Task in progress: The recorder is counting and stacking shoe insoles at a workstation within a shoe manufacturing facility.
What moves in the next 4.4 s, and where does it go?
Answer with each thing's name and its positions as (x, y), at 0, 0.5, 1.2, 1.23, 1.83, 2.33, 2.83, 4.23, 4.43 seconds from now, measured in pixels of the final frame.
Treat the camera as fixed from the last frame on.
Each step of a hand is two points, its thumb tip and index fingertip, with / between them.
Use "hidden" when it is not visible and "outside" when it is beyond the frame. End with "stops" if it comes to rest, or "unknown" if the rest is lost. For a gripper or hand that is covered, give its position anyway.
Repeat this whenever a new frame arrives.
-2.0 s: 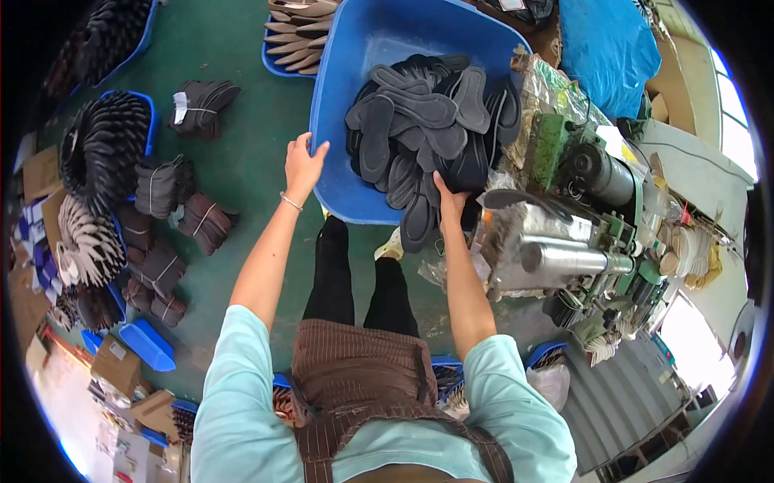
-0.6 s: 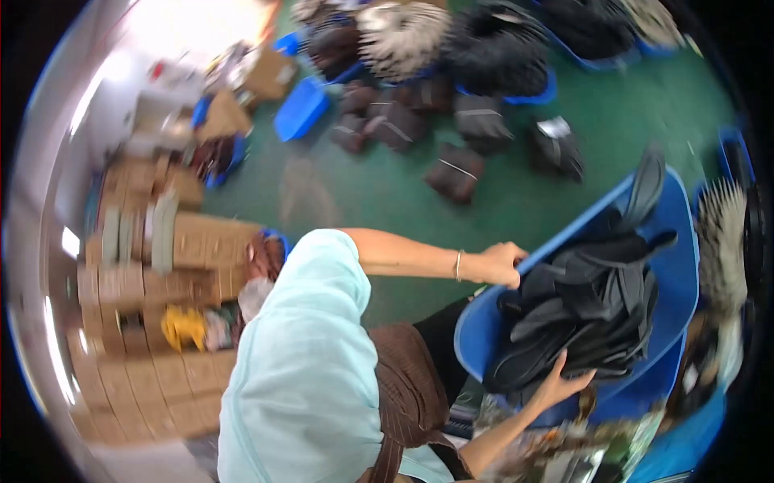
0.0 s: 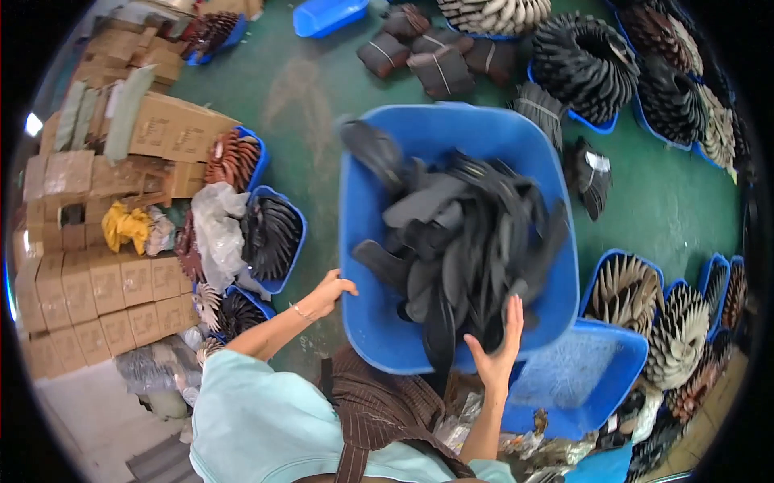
blue plastic tub of black insoles: (457, 235) (387, 179) (419, 229) stops
left hand: (357, 294)/(359, 280) (357, 236)/(356, 231) (396, 270)/(404, 263) (399, 268)/(407, 262) (433, 478)/(450, 465) outside outside outside/(552, 475) outside/(566, 480)
right hand: (468, 335)/(513, 299) (448, 338)/(454, 328) (412, 396)/(422, 394) (412, 407)/(423, 409) outside outside outside outside outside

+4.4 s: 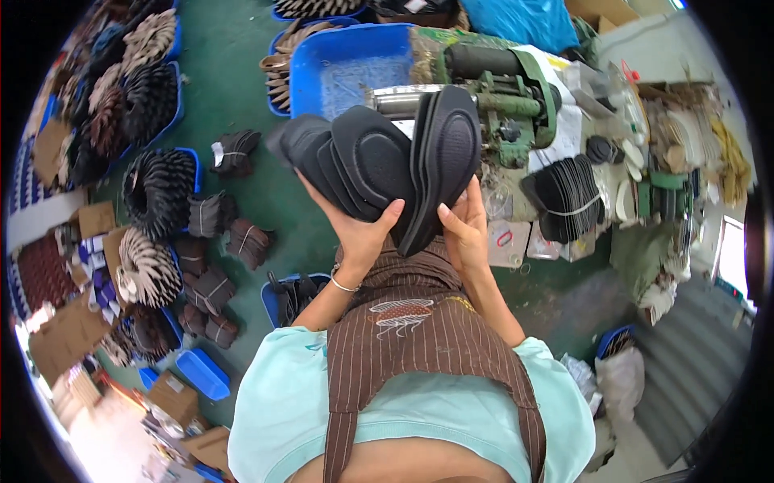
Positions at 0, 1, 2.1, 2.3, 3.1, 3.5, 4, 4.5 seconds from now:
stack of black insoles: (369, 167) (318, 182) (314, 172) (304, 186) (319, 191) (347, 174) (338, 173) (316, 196)
small bunch of black insoles: (445, 163) (432, 147) hidden hidden hidden hidden hidden hidden
small bunch of black insoles: hidden hidden (440, 172) (445, 137) (445, 140) hidden hidden hidden
small bunch of black insoles: hidden hidden hidden hidden hidden hidden (400, 161) (452, 134)
left hand: (401, 201)/(301, 173) (316, 193)/(289, 169) (327, 184)/(272, 167) (284, 186)/(293, 169) (297, 183)/(333, 164) (355, 180)/(329, 158) (350, 196)/(347, 166) (303, 199)/(345, 168)
right hand: (439, 206)/(456, 163) (436, 174)/(446, 160) (431, 199)/(452, 173) (440, 164)/(455, 147) (438, 165)/(438, 157) (389, 175)/(397, 160) (389, 190)/(407, 152) (448, 161)/(455, 144)

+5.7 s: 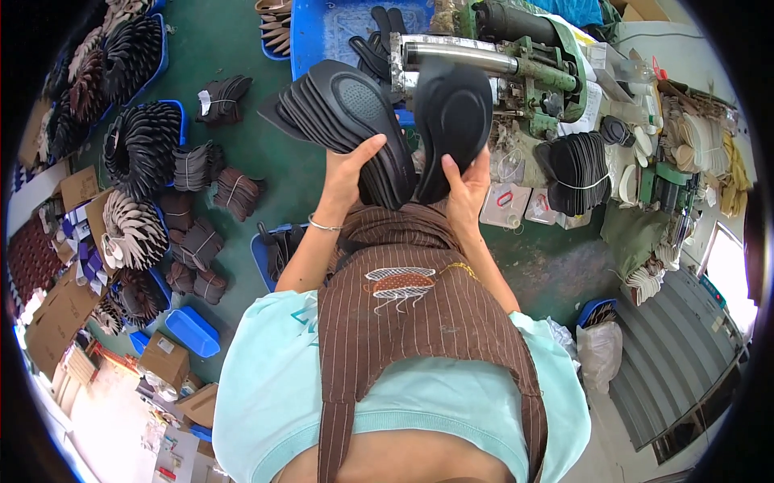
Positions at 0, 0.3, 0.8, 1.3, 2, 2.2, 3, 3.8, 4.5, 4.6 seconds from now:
stack of black insoles: (351, 127) (360, 130) (359, 132) (370, 136) (374, 136) (364, 129) (357, 126) (422, 129) hidden hidden
small bunch of black insoles: (451, 123) (466, 100) hidden hidden hidden hidden hidden hidden hidden hidden
left hand: (383, 139)/(376, 119) (373, 153)/(375, 126) (398, 156)/(385, 129) (401, 158)/(394, 133) (401, 151)/(401, 135) (403, 150)/(399, 130) (390, 139)/(395, 130) (397, 131)/(391, 111) (513, 191)/(497, 164) (541, 194)/(519, 167)
right hand: (442, 153)/(461, 129) (455, 126)/(459, 109) (454, 136)/(454, 134) (462, 114)/(457, 119) (470, 118)/(470, 119) (436, 138)/(435, 139) (443, 137)/(450, 133) (421, 136)/(418, 133) (562, 182)/(596, 164) (571, 183)/(600, 169)

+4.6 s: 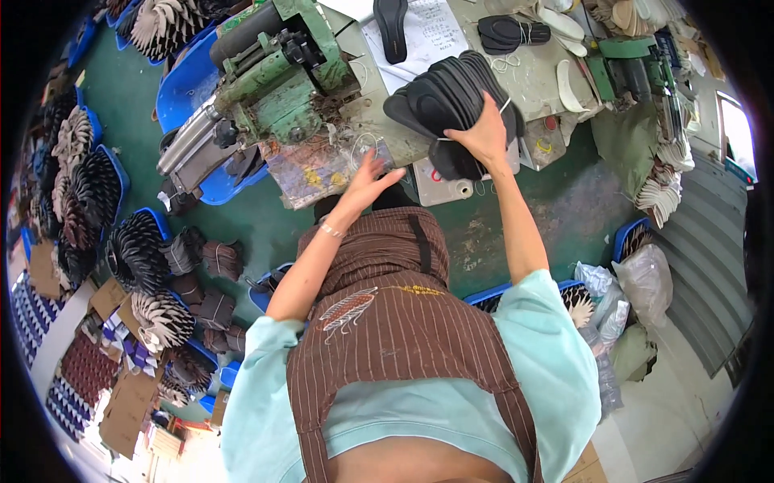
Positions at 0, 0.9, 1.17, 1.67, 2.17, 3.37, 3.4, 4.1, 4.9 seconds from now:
tied bundle of black insoles: (466, 115) (424, 137) (474, 86) stops
stack of black insoles: (441, 99) (559, 80) (448, 120) (221, 189) (193, 218) (165, 257) (164, 257) (178, 239) (171, 230)
small bunch of black insoles: hidden hidden hidden hidden hidden (249, 178) (252, 179) (221, 159) hidden
left hand: (398, 172)/(375, 151) (401, 166)/(406, 151) (410, 146)/(387, 118) (259, 228)/(236, 196) (217, 246)/(202, 220) (142, 263)/(172, 235) (143, 264)/(170, 236) (171, 251)/(186, 225) (178, 233)/(176, 212)
right hand: (451, 133)/(486, 92) (585, 88)/(569, 73) (479, 133)/(466, 105) (250, 219)/(255, 185) (217, 228)/(217, 197) (256, 199)/(257, 176) (257, 199)/(258, 177) (233, 172)/(232, 161) (234, 213)/(233, 190)

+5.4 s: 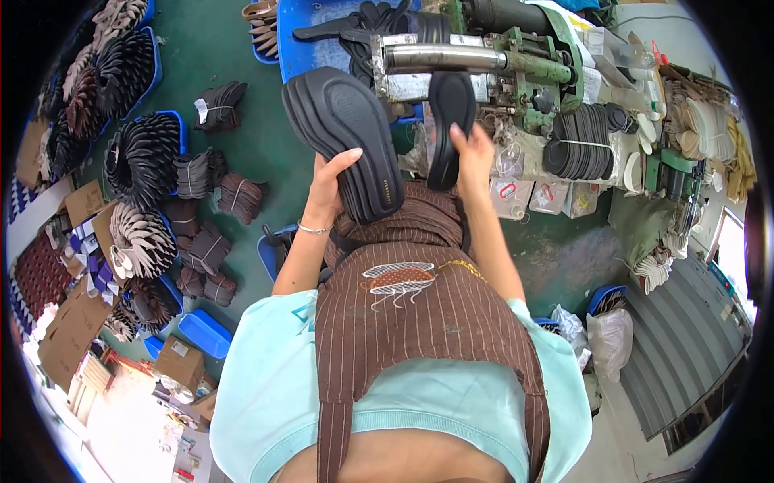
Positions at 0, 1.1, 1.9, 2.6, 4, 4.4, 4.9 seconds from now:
tied bundle of black insoles: (578, 142) (578, 142) (578, 142) (578, 142) (564, 142) (573, 174) (551, 149)
stack of black insoles: (347, 139) (373, 123) (360, 136) (346, 122) hidden hidden hidden
left hand: (354, 154)/(354, 128) (400, 152)/(376, 116) (380, 145)/(381, 127) (357, 128)/(376, 126) (574, 164)/(588, 145) (582, 153)/(576, 116) (541, 148)/(551, 130)
right hand: (448, 128)/(444, 119) (438, 145)/(440, 142) (430, 145)/(433, 141) (409, 149)/(409, 145) (549, 151)/(532, 153) (571, 188)/(576, 191) (546, 147)/(578, 130)

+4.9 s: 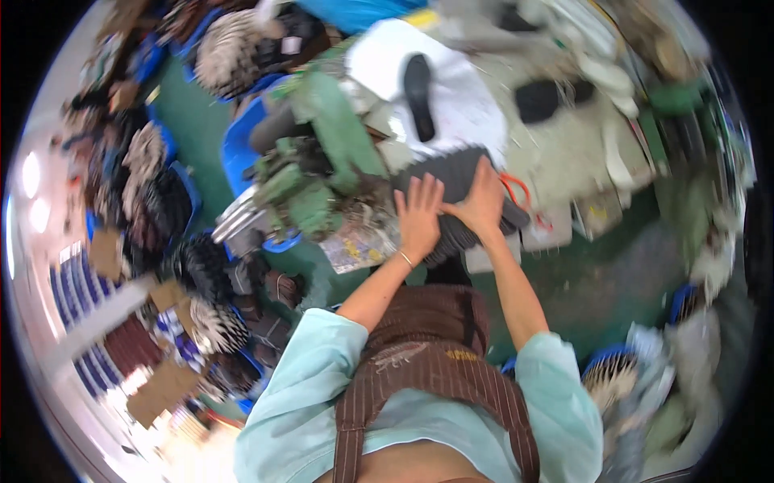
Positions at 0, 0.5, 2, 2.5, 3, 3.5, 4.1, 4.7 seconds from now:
tied bundle of black insoles: (457, 203) (468, 192) (388, 244) stops
stack of black insoles: hidden hidden (218, 294) (214, 276) (223, 286) (224, 279) (211, 280) (212, 284)
small bunch of black insoles: hidden hidden hidden (266, 262) (297, 252) (275, 242) hidden hidden
small bunch of black insoles: hidden hidden hidden hidden hidden hidden (214, 274) (288, 254)
left hand: (434, 211)/(438, 184) (444, 217)/(445, 198) (228, 314)/(202, 285) (209, 283)/(203, 271) (213, 291)/(224, 275) (215, 285)/(221, 267) (224, 294)/(202, 278) (203, 287)/(213, 273)
right hand: (444, 205)/(486, 160) (460, 190)/(497, 162) (230, 319)/(226, 291) (273, 284)/(274, 268) (295, 261)/(304, 248) (268, 241)/(272, 239) (223, 300)/(218, 272) (290, 268)/(298, 247)

